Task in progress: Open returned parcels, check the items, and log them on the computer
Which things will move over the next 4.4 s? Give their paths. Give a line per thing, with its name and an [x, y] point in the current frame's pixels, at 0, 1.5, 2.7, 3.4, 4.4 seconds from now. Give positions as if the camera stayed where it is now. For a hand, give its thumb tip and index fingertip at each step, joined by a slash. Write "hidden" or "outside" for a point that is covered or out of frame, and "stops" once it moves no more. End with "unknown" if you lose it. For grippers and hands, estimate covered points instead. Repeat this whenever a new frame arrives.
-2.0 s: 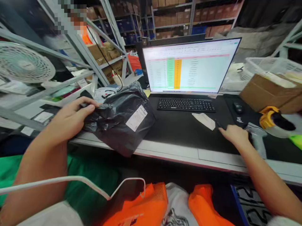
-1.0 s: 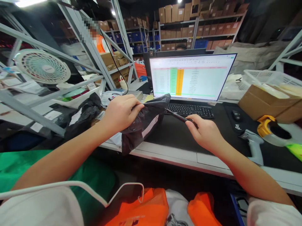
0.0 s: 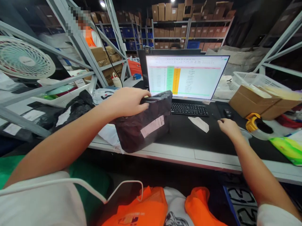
black plastic mailer bag: [144, 124] [136, 130] [132, 127] [141, 137] [146, 139]
black utility knife: [216, 118] [220, 127] stops
beige beauty product packet: hidden [153, 109] [146, 116] [152, 119] [151, 121]
left hand: [148, 103]/[148, 99] [151, 114]/[147, 115] [145, 131]/[147, 131] [147, 115]/[139, 117] [134, 122]/[127, 123]
right hand: [217, 120]/[219, 120] [162, 112]/[162, 104] [152, 123]/[152, 122] [161, 118]/[165, 123] [163, 116]/[166, 119]

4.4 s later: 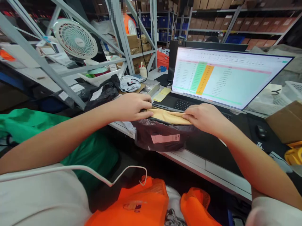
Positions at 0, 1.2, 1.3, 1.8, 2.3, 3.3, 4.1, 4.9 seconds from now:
black plastic mailer bag: [160, 133] [161, 137] [163, 139] [181, 110] [192, 127] [169, 116] [171, 126] [172, 128]
beige beauty product packet: [169, 117] [178, 122] [179, 122] [225, 111] [234, 139] [203, 134] [201, 140] [196, 145]
left hand: [153, 113]/[146, 113] [151, 121]/[156, 117] [154, 127]/[158, 116] [151, 122]/[152, 115] [171, 121]/[171, 129] [151, 110]/[147, 109] [200, 107]/[190, 111] [212, 118]/[206, 121]
right hand: [183, 114]/[185, 118] [174, 118]/[180, 121] [175, 118]/[182, 121] [210, 105]/[212, 113] [220, 130]/[220, 126] [218, 126]/[212, 130] [222, 136]/[216, 144] [214, 147]/[205, 141]

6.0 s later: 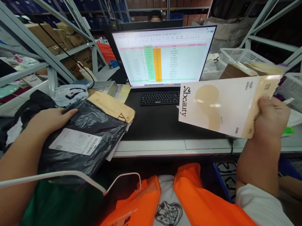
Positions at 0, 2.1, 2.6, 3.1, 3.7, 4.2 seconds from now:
black plastic mailer bag: [83, 141] hidden hidden [89, 146] [81, 171] [81, 171]
beige beauty product packet: [226, 107] [176, 143] [176, 143] [174, 141] [164, 134] hidden
right hand: [262, 97]/[256, 100] [223, 114]/[225, 115] [177, 103]/[180, 102] [179, 131]/[184, 121] unknown

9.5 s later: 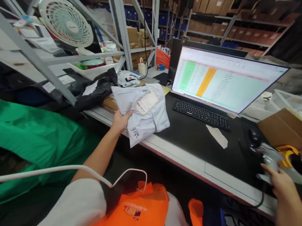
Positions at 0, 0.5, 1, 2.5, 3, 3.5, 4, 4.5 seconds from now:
black utility knife: [242, 149] [242, 149] [242, 149] [239, 146] [255, 136] [276, 131] hidden hidden
gray barcode scanner: hidden [233, 143] [261, 159] [273, 169] stops
light gray plastic mailer bag: [143, 112] [180, 125] [178, 124] hidden [199, 118] [197, 120] [198, 126] [192, 123]
left hand: [132, 112]/[129, 108] [179, 110]/[176, 110] [172, 106]/[169, 115] unknown

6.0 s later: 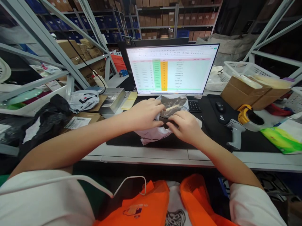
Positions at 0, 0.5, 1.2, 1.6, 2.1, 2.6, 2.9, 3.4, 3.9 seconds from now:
light gray plastic mailer bag: [156, 129] [151, 123] [159, 123] [160, 119] [159, 119] [165, 120] [168, 123] [175, 126] [176, 129]
clear zip bag with tan item: [172, 108] [164, 113] [174, 110] [173, 108] [172, 106] [171, 104] [169, 113] [181, 107] [180, 106]
left hand: [163, 121]/[163, 112] [145, 119]/[135, 120] [150, 110]/[149, 108] [155, 114]/[154, 106] [146, 111]/[143, 109] [149, 123]/[150, 124] [158, 126]/[157, 120] [159, 111]/[154, 113] [152, 104]/[151, 105]
right hand: [166, 125]/[168, 124] [152, 132]/[160, 136] [167, 129]/[167, 128] [173, 112]/[171, 105] [174, 117]/[173, 115] [185, 105]/[183, 95] [189, 103]/[188, 104] [212, 87]/[210, 90] [218, 84]/[217, 87]

